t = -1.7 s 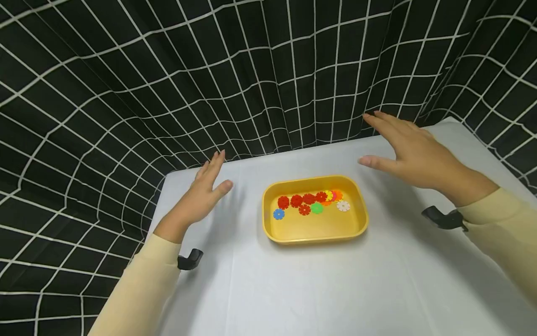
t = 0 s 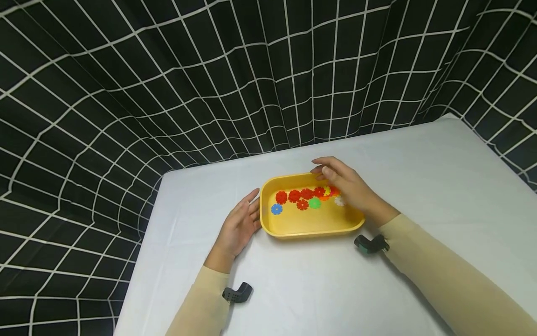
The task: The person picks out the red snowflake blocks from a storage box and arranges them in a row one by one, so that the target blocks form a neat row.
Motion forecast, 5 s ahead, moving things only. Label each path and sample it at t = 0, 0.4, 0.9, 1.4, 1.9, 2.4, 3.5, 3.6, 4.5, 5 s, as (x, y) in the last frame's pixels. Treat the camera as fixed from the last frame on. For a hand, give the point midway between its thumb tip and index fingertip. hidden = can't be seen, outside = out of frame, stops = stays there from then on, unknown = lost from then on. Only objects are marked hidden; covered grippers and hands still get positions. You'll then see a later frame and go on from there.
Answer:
red snowflake block: (319, 191) (319, 191) (319, 191) (319, 191) (317, 191) (317, 186) (321, 176) (322, 175) (357, 172) (372, 187)
left hand: (259, 196) (267, 202) stops
right hand: (322, 166) (315, 168) (312, 183) (317, 188) (316, 194) (315, 191) (326, 174) (328, 173) (363, 168) (376, 182)

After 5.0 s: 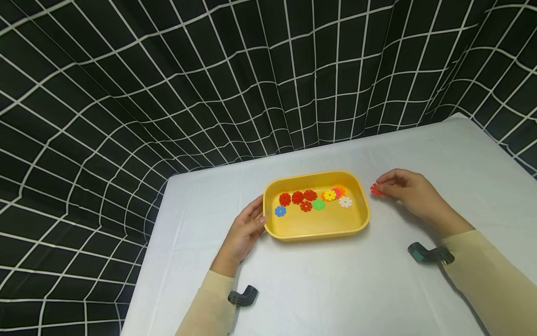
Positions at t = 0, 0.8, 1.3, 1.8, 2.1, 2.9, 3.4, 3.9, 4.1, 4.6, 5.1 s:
right hand: (381, 185) (382, 192) (385, 184) (390, 175) (388, 170) (379, 169) (363, 168) (340, 168) (332, 169) (312, 170) (307, 175)

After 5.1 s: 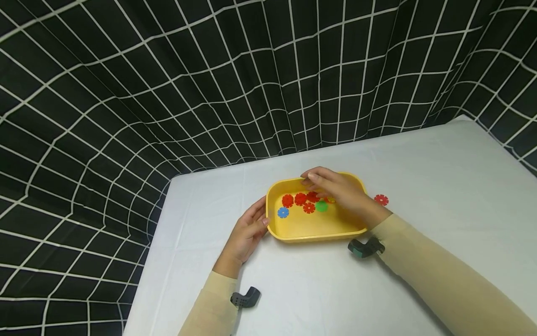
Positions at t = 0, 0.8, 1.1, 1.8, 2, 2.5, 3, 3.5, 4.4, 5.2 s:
red snowflake block: (313, 197) (313, 197) (312, 200) (312, 199) (310, 198) (310, 188) (309, 188) (317, 186) (366, 180) (394, 188)
right hand: (310, 177) (314, 198) (315, 201) (314, 201) (314, 198) (314, 189) (315, 186) (323, 184) (371, 176) (399, 185)

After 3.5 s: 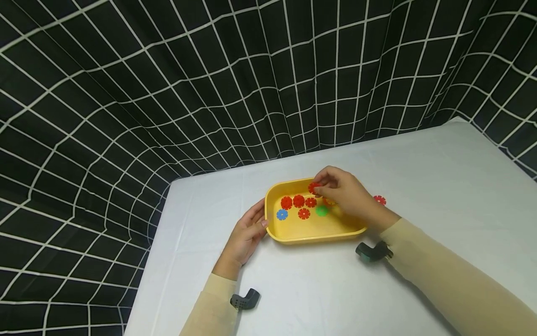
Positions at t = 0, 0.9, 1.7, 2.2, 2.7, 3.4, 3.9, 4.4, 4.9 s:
red snowflake block: (315, 188) (362, 181) (390, 189) (394, 199) stops
right hand: (320, 186) (367, 177) (395, 185) (400, 194) (399, 196) (398, 187) (397, 172) (389, 165) (363, 165)

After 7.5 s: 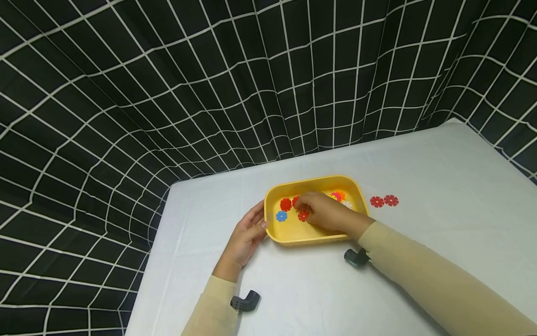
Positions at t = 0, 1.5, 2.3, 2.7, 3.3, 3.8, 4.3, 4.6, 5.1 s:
red snowflake block: (303, 216) (306, 199) (342, 187) (365, 188) (398, 188) (406, 196) stops
right hand: (307, 215) (310, 198) (348, 184) (371, 184) (402, 183) (413, 189) (410, 193) (410, 191) (408, 182)

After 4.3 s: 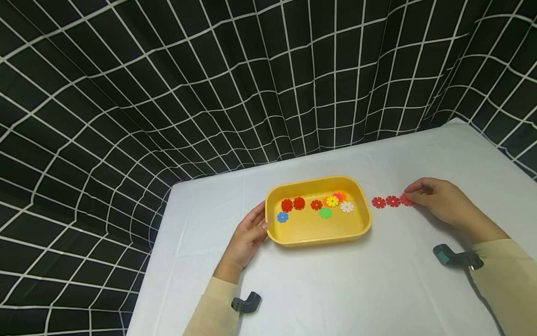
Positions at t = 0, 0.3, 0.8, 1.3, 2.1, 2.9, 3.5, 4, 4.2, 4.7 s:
right hand: (412, 194) (413, 192) (410, 183) (401, 171) (358, 176) (315, 183) (315, 199) (319, 206) stops

